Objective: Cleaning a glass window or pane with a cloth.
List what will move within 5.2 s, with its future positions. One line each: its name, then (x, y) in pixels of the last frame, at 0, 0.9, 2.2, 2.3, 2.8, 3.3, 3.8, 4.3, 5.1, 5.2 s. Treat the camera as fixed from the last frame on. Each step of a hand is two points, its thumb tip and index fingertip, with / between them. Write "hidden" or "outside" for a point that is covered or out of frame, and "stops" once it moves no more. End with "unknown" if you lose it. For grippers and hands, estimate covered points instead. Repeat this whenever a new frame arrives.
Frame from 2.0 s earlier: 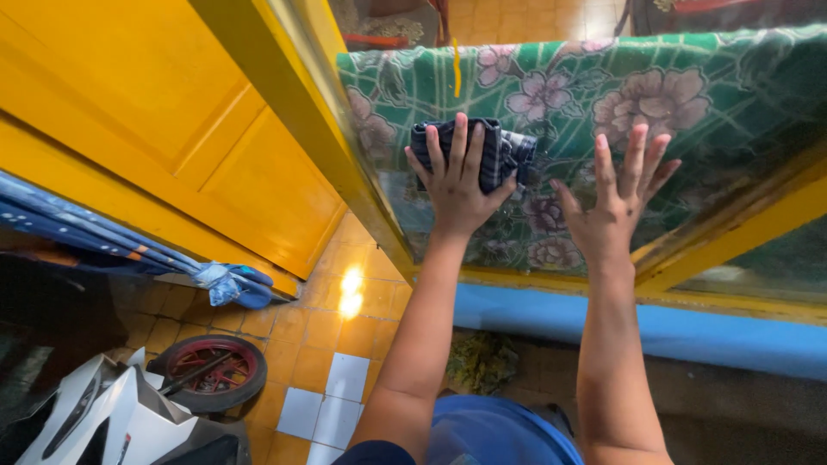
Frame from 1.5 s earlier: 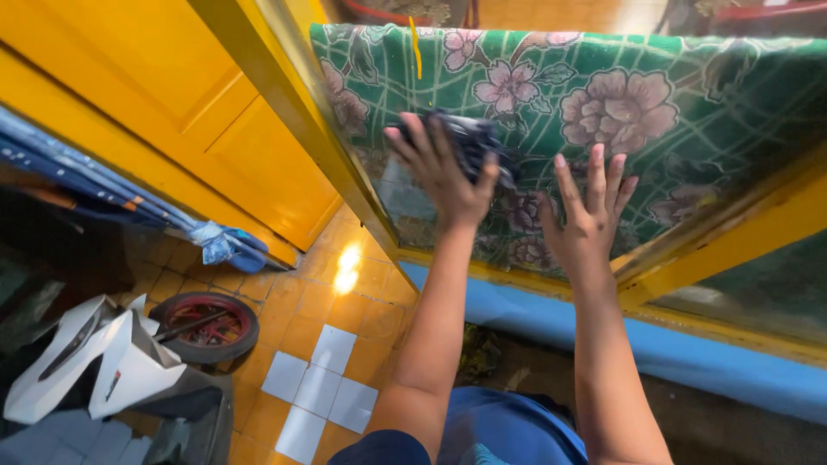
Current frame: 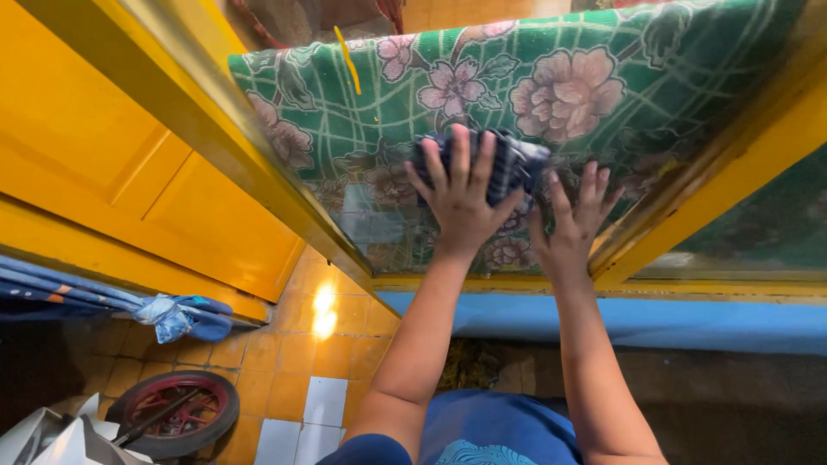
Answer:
dark blue checkered cloth: (482, 168) (628, 151) (571, 158) (609, 135) (582, 138) (551, 142) (534, 149) (554, 119) (547, 165) (584, 140)
left hand: (518, 181)/(470, 136) (592, 180)/(626, 131) (483, 167)/(486, 113) (481, 164)/(486, 112) (466, 158)/(465, 107) (458, 159)/(463, 110) (454, 160)/(460, 113) (450, 160)/(458, 115) (452, 167)/(459, 128) (453, 165)/(462, 127)
right hand: (536, 202)/(545, 174) (560, 190)/(609, 152) (528, 177)/(557, 148) (561, 153)/(602, 122) (524, 160)/(568, 129) (504, 174)/(544, 136) (492, 178)/(518, 135) (502, 156)/(536, 105) (508, 185)/(528, 149) (533, 168)/(570, 126)

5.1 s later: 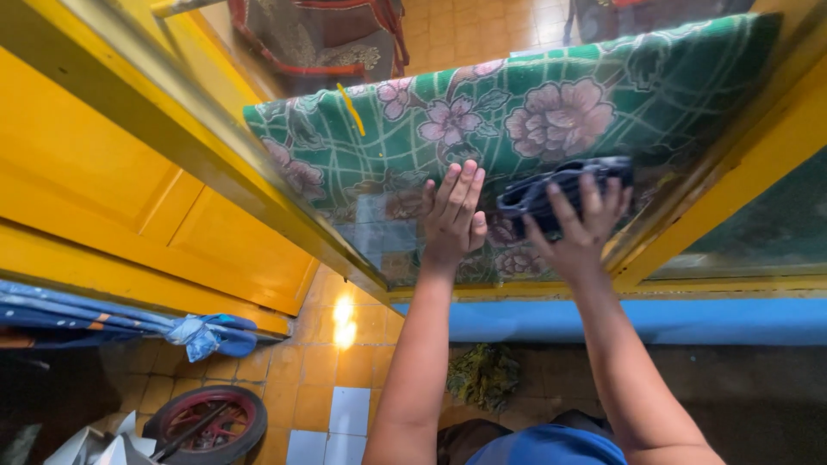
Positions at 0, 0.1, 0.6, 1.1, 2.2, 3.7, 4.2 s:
dark blue checkered cloth: (565, 198) (599, 174) (435, 174) (348, 189) (351, 195) (409, 224) (380, 239)
left hand: (476, 207)/(479, 171) (476, 206)/(482, 169) (457, 238)/(425, 202) (400, 183)/(339, 169) (416, 191)/(355, 172) (455, 207)/(393, 208) (418, 223)/(358, 225)
right hand: (527, 217)/(546, 185) (551, 201)/(585, 163) (432, 205)/(419, 175) (498, 200)/(505, 162) (503, 203)/(510, 166) (505, 231)/(486, 211) (499, 234)/(479, 214)

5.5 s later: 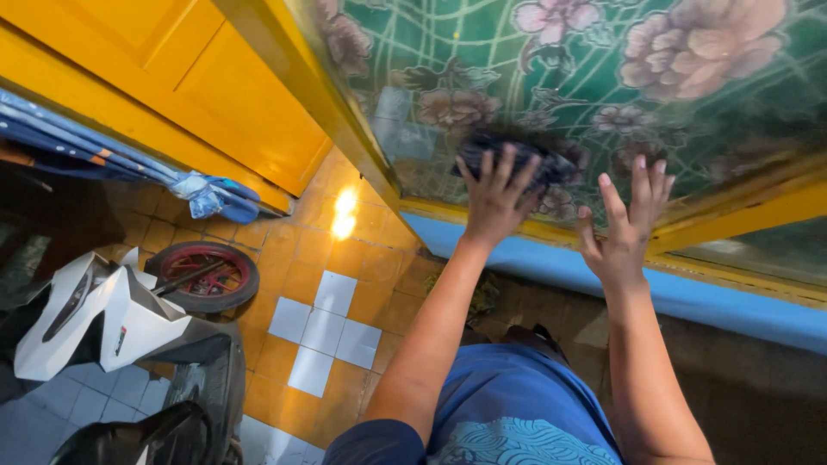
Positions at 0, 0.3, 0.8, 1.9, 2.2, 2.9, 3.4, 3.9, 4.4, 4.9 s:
dark blue checkered cloth: (514, 165) (507, 161) (576, 160) (655, 175) (663, 133) (630, 118) (596, 179) (607, 250) outside outside
left hand: (540, 190)/(536, 159) (542, 184)/(521, 154) (611, 184)/(597, 151) (675, 196)/(676, 166) (710, 158)/(685, 113) (668, 155)/(647, 100) (563, 177)/(516, 150) (669, 307)/(672, 285) (701, 354)/(654, 284) outside
right hand: (587, 203)/(600, 176) (618, 211)/(636, 182) (676, 222)/(695, 193) (748, 249)/(776, 226) (740, 228)/(761, 203) (648, 203)/(662, 166) (633, 213)/(644, 177) (629, 238)/(598, 242) outside outside

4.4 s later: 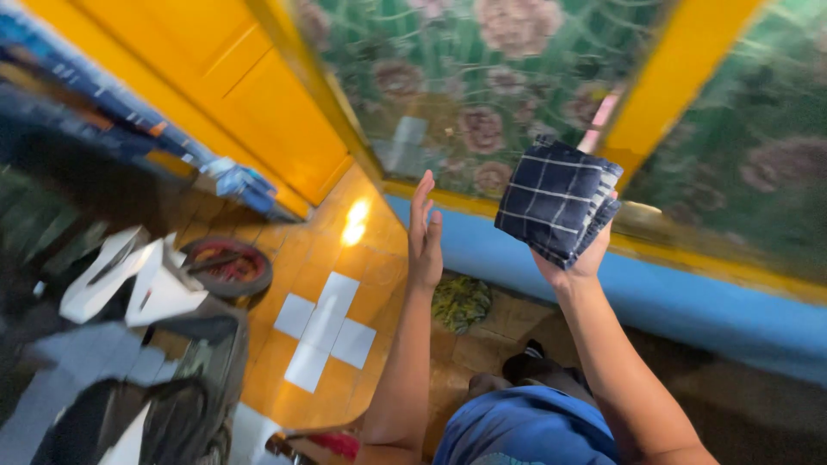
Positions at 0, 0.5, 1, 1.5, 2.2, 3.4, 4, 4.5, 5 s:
dark blue checkered cloth: (558, 201) outside outside outside outside outside outside outside outside
left hand: (438, 211)/(430, 174) (703, 204)/(715, 154) outside outside outside outside outside outside outside
right hand: (614, 191)/(570, 173) outside outside outside outside outside outside outside outside

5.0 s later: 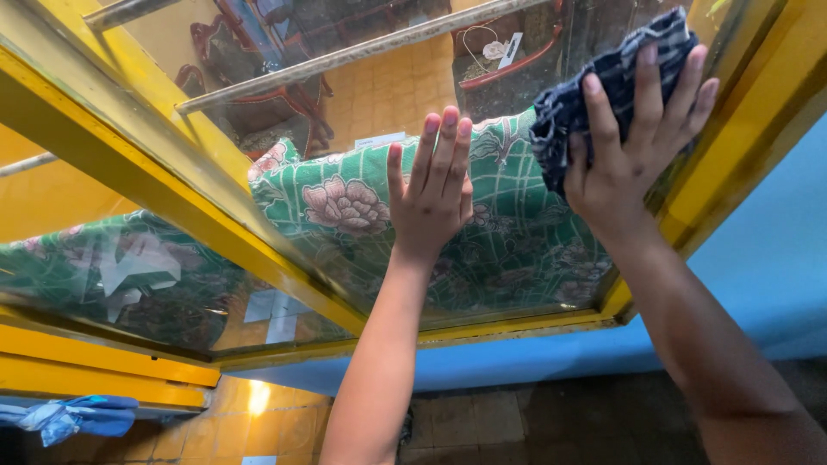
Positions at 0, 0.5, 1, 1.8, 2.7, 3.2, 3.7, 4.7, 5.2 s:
dark blue checkered cloth: (612, 103) (579, 131) (517, 162) (459, 145) (353, 183) (342, 170) (343, 150) (331, 179) (391, 200)
left hand: (451, 168)/(465, 122) (448, 168)/(466, 121) (467, 187)/(448, 136) (485, 198)/(453, 152) (421, 205)/(387, 172) (408, 192)/(370, 160) (416, 167)/(364, 131) (397, 202)/(355, 165) (446, 221)/(407, 185)
right hand: (578, 132)/(587, 81) (550, 160)/(549, 121) (484, 185)/(463, 157) (473, 188)/(439, 156) (463, 161)/(436, 132) (466, 167)/(441, 131) (468, 164)/(444, 129) (485, 164)/(463, 128) (482, 160)/(459, 126)

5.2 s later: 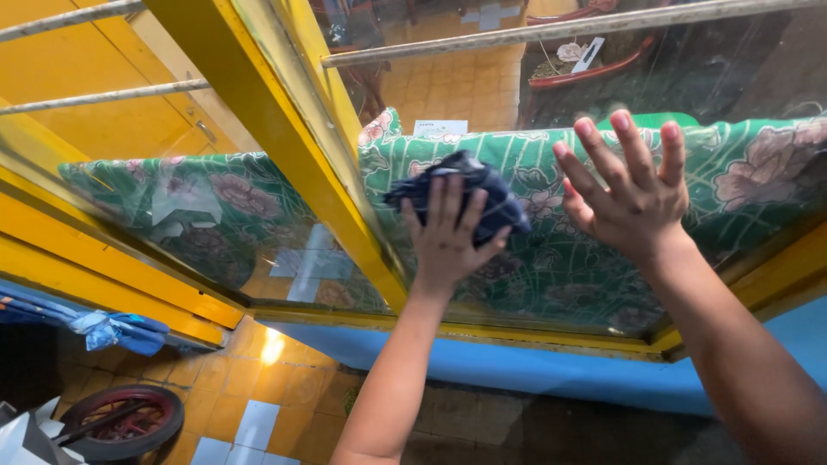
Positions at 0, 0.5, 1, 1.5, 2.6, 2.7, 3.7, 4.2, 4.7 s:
dark blue checkered cloth: (460, 200) (444, 193) (427, 201) (424, 215) (418, 210) (422, 200) (455, 204) (552, 178) (684, 194)
left hand: (509, 234)/(482, 190) (509, 223)/(480, 182) (492, 225)/(454, 187) (479, 233)/(441, 199) (468, 220)/(420, 192) (472, 209)/(415, 181) (508, 230)/(492, 193) (582, 225)/(582, 176) (475, 204)/(467, 169)
right hand: (569, 183)/(558, 144) (548, 193)/(529, 154) (533, 219)/(522, 182) (540, 240)/(535, 208) (537, 238)/(536, 209) (537, 239)/(537, 209) (546, 225)/(549, 190) (583, 243)/(592, 220) (645, 233)/(694, 204)

